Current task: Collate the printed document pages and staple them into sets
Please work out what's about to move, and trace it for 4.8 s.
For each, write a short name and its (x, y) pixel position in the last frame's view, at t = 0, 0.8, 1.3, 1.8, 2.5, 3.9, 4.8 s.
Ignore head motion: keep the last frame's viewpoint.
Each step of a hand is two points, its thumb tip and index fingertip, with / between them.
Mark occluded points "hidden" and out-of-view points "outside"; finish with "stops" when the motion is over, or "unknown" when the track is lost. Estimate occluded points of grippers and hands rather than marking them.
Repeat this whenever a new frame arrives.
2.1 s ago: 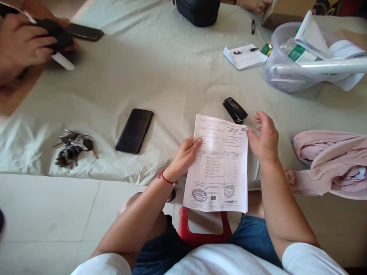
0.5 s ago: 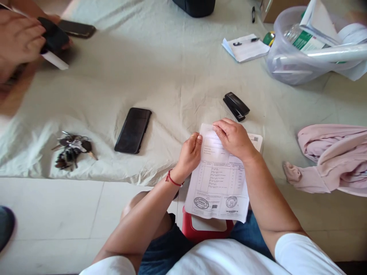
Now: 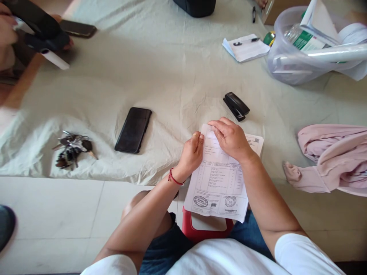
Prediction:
stack of printed pages: (221, 174) (211, 164) (210, 160) (206, 153) (206, 151) (202, 151) (206, 149)
stamped certificate page: (221, 174) (211, 164) (210, 160) (206, 153) (206, 151) (202, 151) (206, 149)
left hand: (206, 133)/(198, 146) (185, 126)/(180, 139) (183, 122)/(176, 137) (172, 118)/(168, 135) (168, 119)/(174, 130) (168, 116)/(174, 127) (175, 117)/(176, 128)
right hand: (213, 127)/(206, 127) (243, 122)/(237, 118) (238, 121)/(233, 116) (248, 123)/(229, 120) (242, 124)/(235, 120) (224, 123)/(217, 127) (231, 121)/(224, 123)

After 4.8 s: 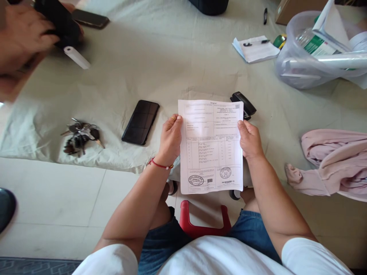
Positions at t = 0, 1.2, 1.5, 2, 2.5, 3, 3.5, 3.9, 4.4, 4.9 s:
stack of printed pages: (211, 146) (226, 170) (225, 172) (223, 175) (226, 173) (223, 176) (229, 181) (226, 182) stops
stamped certificate page: (211, 146) (226, 170) (225, 172) (223, 175) (226, 173) (223, 176) (229, 181) (226, 182) stops
black stapler: (245, 104) (245, 104) (245, 104) (245, 104) (245, 104) (245, 104) (242, 104) (228, 116) (222, 120) (220, 127)
left hand: (184, 112)/(183, 123) (221, 131)/(211, 144) (220, 132)/(213, 144) (216, 135)/(215, 143) (215, 135)/(214, 143) (213, 136)/(210, 145) (213, 140)/(207, 148) (212, 141)/(202, 146) (210, 144)/(201, 145) (209, 144)/(203, 147)
right hand: (237, 119)/(230, 122) (222, 127)/(211, 123) (221, 124)/(217, 128) (221, 126)/(223, 134) (228, 127)/(230, 136) (254, 114)/(249, 115) (239, 108)/(243, 99) (221, 113)/(228, 101) (220, 114)/(225, 112) (207, 105)/(211, 99)

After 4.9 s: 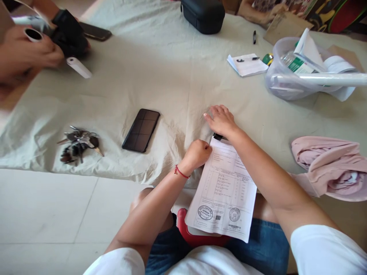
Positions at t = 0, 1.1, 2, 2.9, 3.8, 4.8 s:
stack of printed pages: (224, 189) (224, 189) (223, 184) (219, 156) (232, 130) (221, 113)
stamped certificate page: (224, 189) (224, 189) (223, 184) (219, 156) (232, 130) (222, 113)
black stapler: (218, 134) hidden (221, 124) (221, 124) hidden hidden
left hand: (208, 150)/(203, 153) (208, 149)/(205, 154) (209, 147)/(204, 153) (192, 128)/(194, 136) (214, 133)/(214, 136) (207, 126)/(206, 126)
right hand: (205, 113)/(209, 108) (204, 119)/(205, 112) (222, 135)/(216, 130) (243, 137)/(239, 135) (253, 132)/(251, 130) (244, 138)/(243, 135)

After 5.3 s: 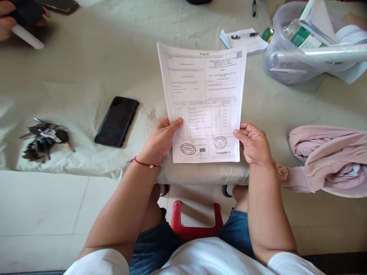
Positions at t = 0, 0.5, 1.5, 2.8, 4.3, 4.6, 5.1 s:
left hand: (187, 116)/(189, 115) (187, 116)/(188, 114) (187, 123)/(187, 116) (188, 122)/(187, 117) (182, 120)/(182, 118) stops

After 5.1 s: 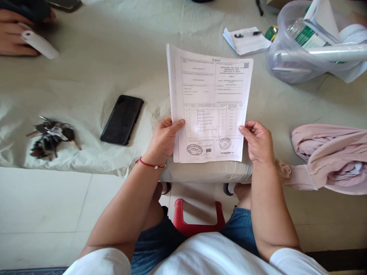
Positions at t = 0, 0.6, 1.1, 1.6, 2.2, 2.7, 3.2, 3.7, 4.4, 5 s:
stack of printed pages: (209, 105) (208, 106) (208, 106) (208, 106) (208, 106) (194, 104) (194, 104) (187, 105) (187, 101) (186, 102)
stamped certificate page: (212, 105) (212, 106) (212, 106) (212, 106) (214, 106) (255, 92) (256, 90) (243, 91) (245, 85) (242, 87)
right hand: (236, 126)/(242, 127) (236, 127)/(241, 128) (236, 128)/(241, 128) (235, 127)/(241, 129) (237, 127)/(241, 128) (267, 118)/(269, 122) (267, 119)/(269, 122) (256, 118)/(257, 121) (255, 115)/(255, 119) (254, 115)/(254, 120)

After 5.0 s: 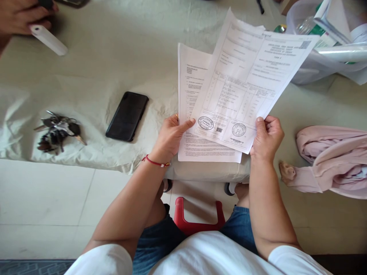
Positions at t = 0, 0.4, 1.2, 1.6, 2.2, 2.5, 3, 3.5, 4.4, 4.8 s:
stack of printed pages: (192, 99) (191, 101) (187, 101) (189, 102) (188, 102) (189, 102) (190, 102) (185, 102) (196, 110) (188, 110)
stamped certificate page: (249, 86) (247, 86) (241, 92) (246, 91) (246, 91) (247, 89) (252, 89) (237, 92) (255, 104) (234, 113)
left hand: (199, 118)/(196, 116) (200, 120)/(195, 117) (194, 115)/(193, 117) (191, 116)/(192, 117) (191, 114)/(191, 117) (190, 115)/(191, 117) (191, 115)/(191, 114) (191, 116)/(191, 120) (191, 121)/(189, 122) (190, 123)/(189, 123)
right hand: (259, 115)/(259, 119) (257, 115)/(258, 120) (250, 118)/(253, 124) (253, 118)/(256, 124) (253, 118)/(256, 124) (254, 118)/(257, 123) (257, 117)/(259, 124) (249, 120)/(252, 126) (264, 128)/(267, 128) (249, 132)/(255, 128)

